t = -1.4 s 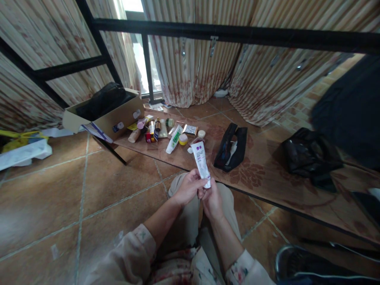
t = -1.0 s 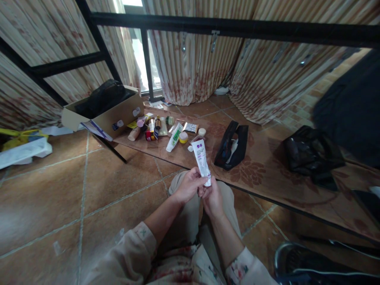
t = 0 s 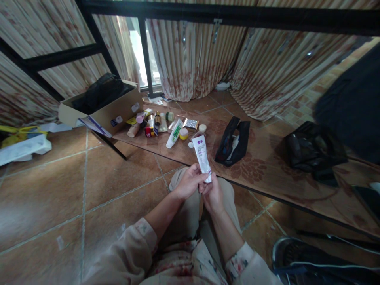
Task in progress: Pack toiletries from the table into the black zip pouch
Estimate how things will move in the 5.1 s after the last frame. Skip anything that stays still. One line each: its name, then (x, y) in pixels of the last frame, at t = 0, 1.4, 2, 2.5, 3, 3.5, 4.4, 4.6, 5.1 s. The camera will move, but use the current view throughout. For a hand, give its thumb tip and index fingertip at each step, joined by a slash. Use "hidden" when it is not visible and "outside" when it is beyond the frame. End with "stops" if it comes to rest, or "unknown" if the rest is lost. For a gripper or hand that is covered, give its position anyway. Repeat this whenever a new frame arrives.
white tube with purple print: (202, 158) (202, 157) (202, 157) (203, 156) (203, 157) (199, 160) (197, 159) (195, 153) (229, 125)
left hand: (209, 176)/(206, 170) (210, 176)/(206, 170) (209, 175)/(205, 172) (209, 175)/(206, 170) (207, 173)/(206, 169) (203, 168)/(201, 160) (202, 165)/(203, 167) (203, 158)/(199, 158) (237, 136)/(232, 128)
right hand: (212, 173)/(205, 177) (213, 172)/(205, 177) (213, 172)/(205, 178) (213, 172)/(205, 177) (213, 173)/(204, 177) (203, 177)/(203, 175) (212, 172)/(201, 178) stops

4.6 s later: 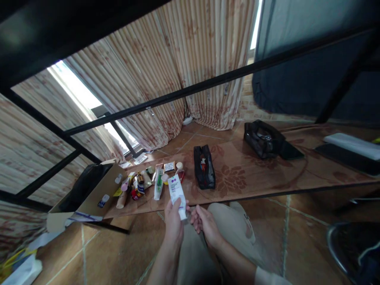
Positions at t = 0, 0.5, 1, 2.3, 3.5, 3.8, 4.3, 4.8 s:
white tube with purple print: (178, 196) (187, 162) (201, 158) (206, 168) stops
small jar with cream lid: (179, 166) (179, 166) (179, 166) (179, 166) (179, 167) (182, 167) (186, 167) (189, 198)
left hand: (183, 198)/(182, 199) (194, 169)/(190, 164) (202, 164)/(199, 154) (191, 201)/(194, 196) (180, 174)/(178, 168) (183, 168)/(182, 163) (185, 166)/(184, 164) (190, 201)/(187, 196)

